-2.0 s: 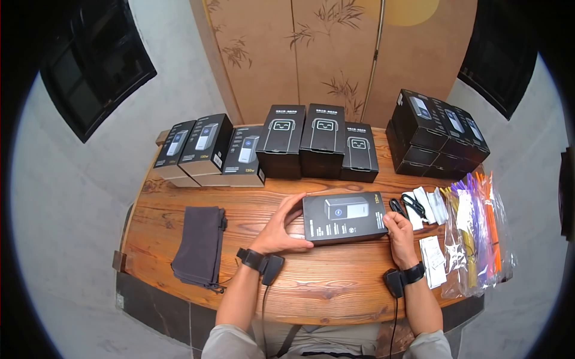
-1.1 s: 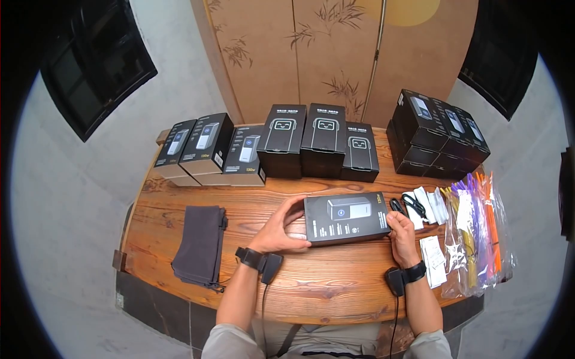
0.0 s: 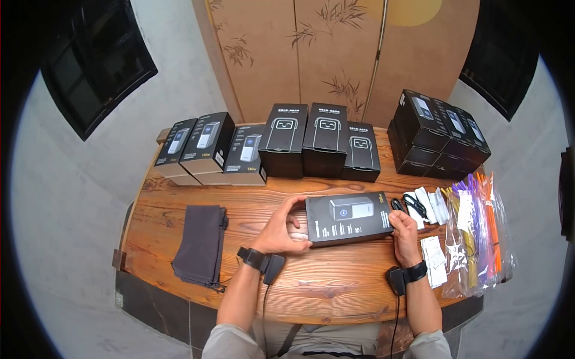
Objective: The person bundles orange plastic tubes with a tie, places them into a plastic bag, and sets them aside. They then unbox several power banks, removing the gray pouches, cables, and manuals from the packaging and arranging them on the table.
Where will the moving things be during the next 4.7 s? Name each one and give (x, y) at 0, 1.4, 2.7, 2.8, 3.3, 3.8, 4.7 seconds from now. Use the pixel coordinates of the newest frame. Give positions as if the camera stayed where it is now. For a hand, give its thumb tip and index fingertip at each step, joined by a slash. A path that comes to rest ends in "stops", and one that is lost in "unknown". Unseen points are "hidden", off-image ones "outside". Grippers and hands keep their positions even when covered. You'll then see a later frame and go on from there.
black printed power bank box sleeve: (349, 218) (402, 233) (408, 264) (404, 262) (240, 146) (258, 151) (286, 148)
black inner box with hinged lid: hidden (310, 250) (349, 279) (352, 282) (349, 253) (346, 252) (343, 250)
right hand: (391, 215)/(388, 220) (400, 211)/(395, 218) (397, 227)/(392, 230) (397, 226)/(392, 227) (381, 227)/(377, 230) (375, 230)/(373, 232) (374, 230)/(371, 231)

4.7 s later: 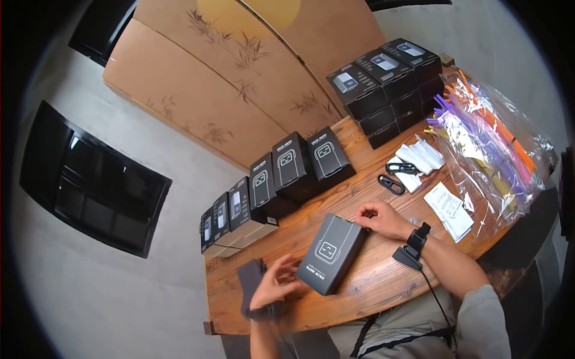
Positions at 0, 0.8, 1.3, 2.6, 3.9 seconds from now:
black inner box with hinged lid: (332, 252) (333, 242) (336, 242) (331, 248) (351, 235)
left hand: (298, 281)/(291, 256) (321, 284)/(301, 248) (325, 274)/(304, 245) (296, 273)/(279, 249) (320, 198)/(320, 189)
right hand: (357, 220)/(358, 222) (360, 215)/(354, 213) (360, 216)/(352, 210) (357, 224)/(354, 210) (356, 235)/(349, 210)

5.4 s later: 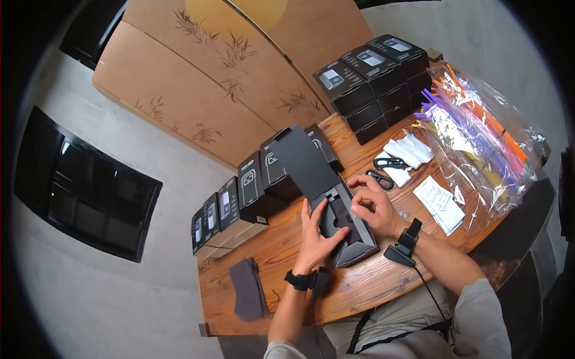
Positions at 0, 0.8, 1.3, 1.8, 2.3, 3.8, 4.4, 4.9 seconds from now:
black inner box with hinged lid: (343, 226) (340, 225) (325, 225) (310, 230) (275, 252) (245, 260) stops
gray drawstring pouch: (340, 223) (340, 223) (340, 223) (340, 223) (340, 223) (305, 236) (301, 277) (285, 276)
left hand: (345, 230)/(326, 199) (312, 239)/(298, 213) (311, 230)/(298, 208) (303, 227)/(300, 214) (302, 229)/(306, 228) (294, 234)/(299, 248) (279, 265)/(296, 241) (269, 260)/(276, 234)
right hand: (352, 211)/(358, 211) (366, 200)/(360, 193) (362, 203)/(361, 198) (364, 200)/(364, 198) (338, 204)/(337, 194) (312, 213)/(303, 209) (302, 253)/(294, 256) (291, 284)/(281, 261)

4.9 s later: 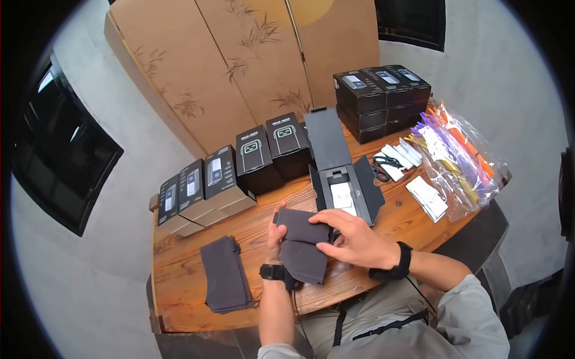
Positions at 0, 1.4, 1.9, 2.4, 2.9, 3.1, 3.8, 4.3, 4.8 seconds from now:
gray drawstring pouch: (304, 244) (310, 242) (311, 242) (322, 242) (317, 226) (316, 219) (320, 221) (319, 226) (281, 236)
left hand: (283, 227)/(284, 203) (290, 231)/(298, 212) (297, 232)/(300, 213) (289, 232)/(294, 213) (277, 233)/(288, 209) (277, 234)/(288, 211) (282, 235)/(293, 210) (293, 235)/(302, 212) (256, 226)/(267, 214)
right hand: (324, 246)/(315, 219) (331, 211)/(326, 206) (329, 203)/(325, 204) (326, 215)/(322, 208) (330, 202)/(325, 197) (326, 205)/(321, 199) (334, 199)/(329, 194) (320, 202)/(315, 197) (325, 216)/(315, 205)

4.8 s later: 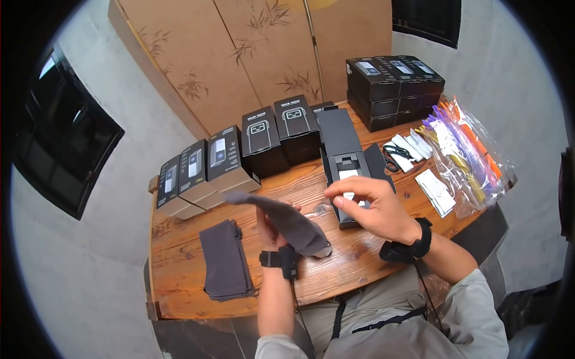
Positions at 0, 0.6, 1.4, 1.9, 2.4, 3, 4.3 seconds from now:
gray drawstring pouch: (287, 223) (276, 228) (277, 223) (288, 218) (295, 218) (299, 216) (214, 254)
black cable with white wrapper: (324, 252) (318, 250) (356, 259) (403, 197) (404, 187) stops
left hand: (261, 210)/(273, 198) (244, 215)/(252, 201) (253, 209)/(258, 193) (269, 199)/(276, 188) (281, 197)/(286, 188) (284, 197)/(287, 189) (193, 247)/(186, 232)
right hand: (339, 202)/(328, 190) (321, 258)/(315, 222) (365, 250)/(352, 255) (407, 201)/(399, 195) (406, 186)/(402, 182) stops

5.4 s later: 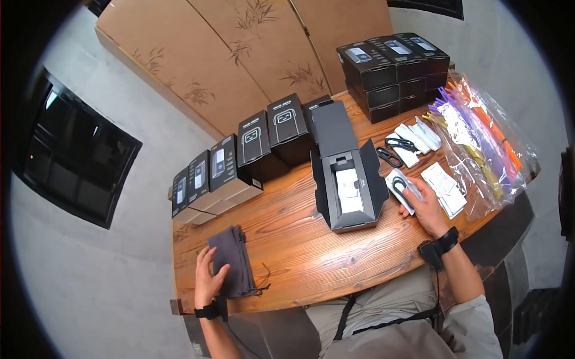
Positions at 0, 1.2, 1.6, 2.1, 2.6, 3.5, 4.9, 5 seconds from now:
black cable with white wrapper: (403, 190) (403, 188) (407, 163) (417, 132) (402, 136) stops
white folded paper manual: (349, 189) (349, 189) (349, 189) (349, 189) (349, 189) (346, 187) (341, 181) (337, 202)
left hand: (227, 268)/(213, 249) (307, 202)/(308, 193) stops
right hand: (405, 191)/(402, 180) (407, 188)/(403, 179) (413, 171)/(413, 154) (417, 147)/(415, 126) (346, 175)/(341, 168) (350, 204)/(345, 175) (340, 190)/(334, 177) (336, 207)/(328, 193)

